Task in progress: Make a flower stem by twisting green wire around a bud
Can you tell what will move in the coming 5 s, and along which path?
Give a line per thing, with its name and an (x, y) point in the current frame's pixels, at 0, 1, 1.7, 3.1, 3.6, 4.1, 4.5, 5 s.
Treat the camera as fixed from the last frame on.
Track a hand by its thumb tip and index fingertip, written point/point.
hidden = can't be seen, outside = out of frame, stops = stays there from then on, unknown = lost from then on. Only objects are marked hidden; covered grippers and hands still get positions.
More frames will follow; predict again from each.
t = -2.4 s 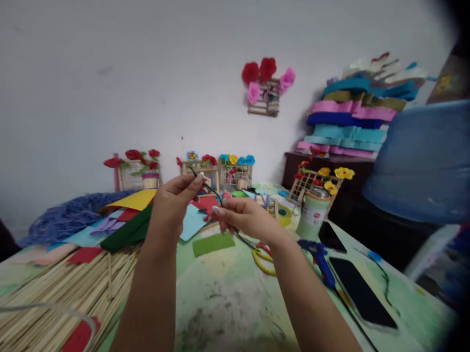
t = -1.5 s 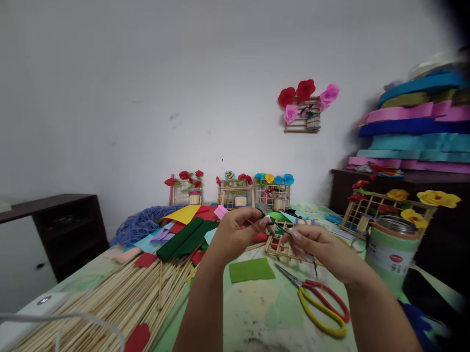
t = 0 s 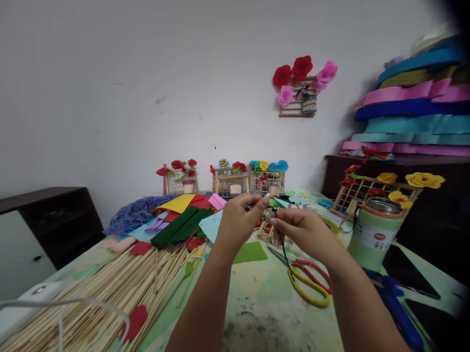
green paper-wrapped wire stem: (281, 238) (273, 238) (280, 246) (265, 206) (269, 202) (264, 219) (259, 242) (263, 242)
left hand: (270, 199)/(267, 206) (270, 202)/(269, 208) (270, 206)/(270, 196) (253, 206)/(259, 199) (240, 222)/(245, 225) (242, 214)/(245, 200) (271, 202)/(276, 206) (268, 201)/(262, 204)
right hand: (269, 220)/(278, 239) (262, 218)/(266, 228) (269, 214)/(271, 214) (270, 211)/(270, 214) (285, 200)/(285, 208) (276, 207)/(278, 212) (268, 218)/(269, 222) (270, 213)/(270, 224)

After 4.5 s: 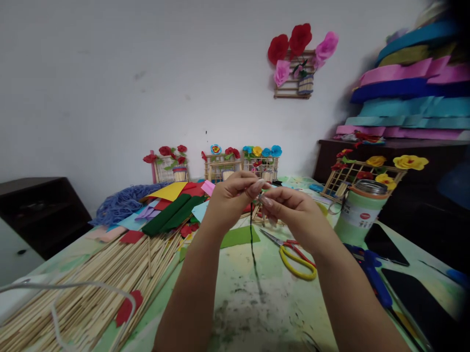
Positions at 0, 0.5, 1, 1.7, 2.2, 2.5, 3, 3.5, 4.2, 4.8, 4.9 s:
green paper-wrapped wire stem: (251, 225) (256, 225) (257, 226) (254, 230) (260, 216) (260, 208) (251, 223) (254, 235) (261, 225) (233, 226) (242, 218)
left hand: (264, 184)/(269, 188) (261, 184)/(255, 187) (262, 183)/(260, 182) (255, 182)/(257, 180) (257, 179)/(254, 173) (259, 180)/(259, 178) (250, 181)/(248, 176) (249, 174)/(244, 181) (250, 177)/(247, 183) (230, 172)/(229, 174) (232, 172)/(230, 174)
right hand: (261, 200)/(262, 205) (263, 196)/(263, 207) (261, 195)/(264, 205) (262, 206)/(259, 213) (264, 194)/(261, 194) (264, 191)/(260, 189) (260, 201)/(254, 200) (257, 199)/(251, 202) (257, 200)/(259, 209) (264, 202)/(266, 213) (262, 203)/(264, 212)

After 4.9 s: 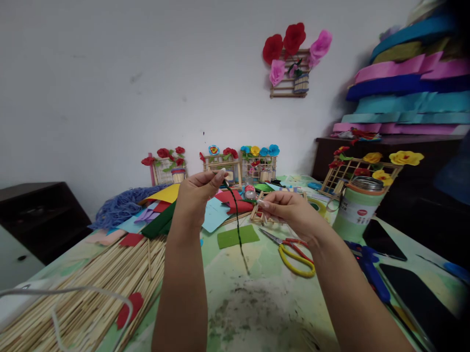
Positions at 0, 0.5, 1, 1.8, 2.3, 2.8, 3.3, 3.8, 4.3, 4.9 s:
green paper-wrapped wire stem: (238, 217) (239, 216) (252, 203) (259, 229) (279, 216) (289, 209) (276, 213) (275, 212) (288, 210) (287, 222)
left hand: (227, 172)/(226, 174) (235, 173)/(232, 180) (244, 178)/(245, 187) (267, 194)/(263, 208) (279, 206)/(277, 199) (258, 188)/(261, 200) (262, 192)/(267, 203) (276, 195)/(283, 188) (272, 198)/(282, 185) (279, 198)/(288, 189)
right hand: (258, 202)/(261, 211) (260, 197)/(265, 210) (258, 206)/(255, 213) (275, 184)/(272, 180) (295, 175)/(291, 175) (287, 179)/(283, 184) (291, 175)/(288, 183) (288, 180)/(289, 184) (302, 170)/(296, 174) (298, 172)/(297, 177)

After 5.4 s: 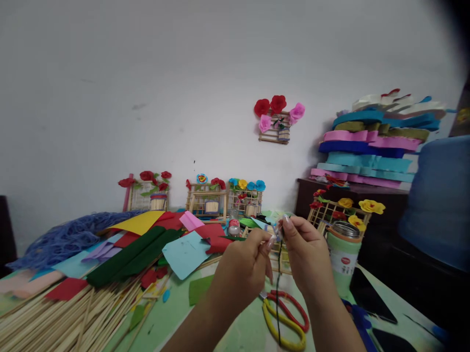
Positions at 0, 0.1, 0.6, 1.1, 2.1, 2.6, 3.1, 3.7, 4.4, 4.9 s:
green paper-wrapped wire stem: (279, 274) (288, 276) (292, 279) (291, 281) (277, 290) (270, 283) (262, 260) (277, 290) (258, 266) (274, 237)
left hand: (271, 243)/(273, 253) (274, 239)/(274, 250) (286, 247)/(281, 250) (275, 245)/(277, 259) (264, 249)/(270, 229) unknown
right hand: (283, 221)/(281, 223) (284, 221)/(282, 223) (288, 221)/(287, 227) (285, 228)/(285, 233) (275, 239)/(277, 248) (265, 251)/(271, 267) (269, 233)/(269, 240) (277, 225)/(276, 230) (278, 233)/(287, 236) (281, 233)/(289, 241)

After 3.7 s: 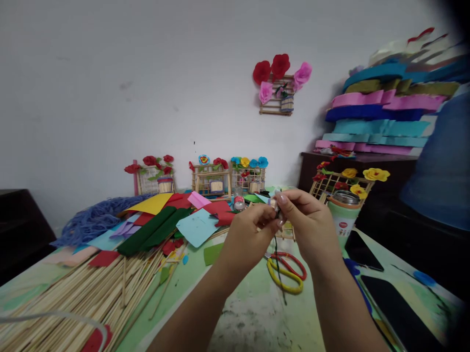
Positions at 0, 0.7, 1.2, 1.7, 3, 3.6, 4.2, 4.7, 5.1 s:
green paper-wrapped wire stem: (277, 249) (260, 232) (274, 207) (271, 214) (270, 226) (269, 242) (269, 238) (270, 240) (292, 220)
left hand: (282, 221)/(277, 223) (278, 215)/(279, 216) (270, 209)/(273, 209) (274, 209)/(274, 214) (274, 208)/(274, 217) (277, 206)/(276, 220) (273, 214)/(274, 219) (282, 219)/(280, 226) (265, 213)/(266, 216)
right hand: (277, 196)/(276, 201) (278, 203)/(287, 206) (281, 203)/(289, 210) (278, 208)/(286, 215) (282, 198)/(280, 195) (282, 196)/(279, 196) (285, 193)/(283, 194) (287, 196)/(288, 201) (319, 181)/(316, 189)

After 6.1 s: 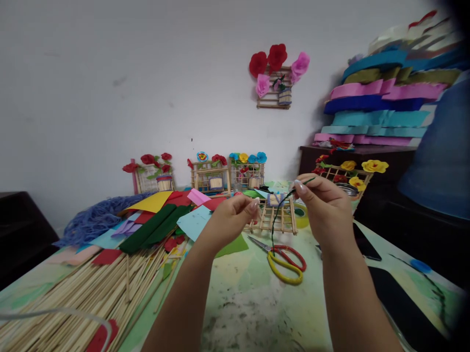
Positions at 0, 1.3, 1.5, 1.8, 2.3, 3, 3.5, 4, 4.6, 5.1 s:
green paper-wrapped wire stem: (280, 204) (273, 250) (267, 250) (274, 251) (257, 243) (252, 252) (248, 243) (256, 255) (257, 247) (251, 243)
left hand: (262, 202)/(258, 213) (242, 204)/(246, 213) (245, 205)/(247, 213) (246, 206)/(245, 214) (245, 204)/(244, 213) (250, 208)/(243, 219) (250, 199)/(249, 205) (248, 199)/(247, 215) (251, 200)/(241, 213) (252, 203)/(238, 219)
right hand: (295, 187)/(300, 191) (247, 223)/(251, 230) (248, 220)/(251, 229) (247, 219)/(251, 227) (243, 221)/(246, 228) (239, 231)/(242, 234) (241, 224)/(245, 227) (239, 228)/(244, 227) (237, 224)/(243, 226) (240, 234)/(251, 237)

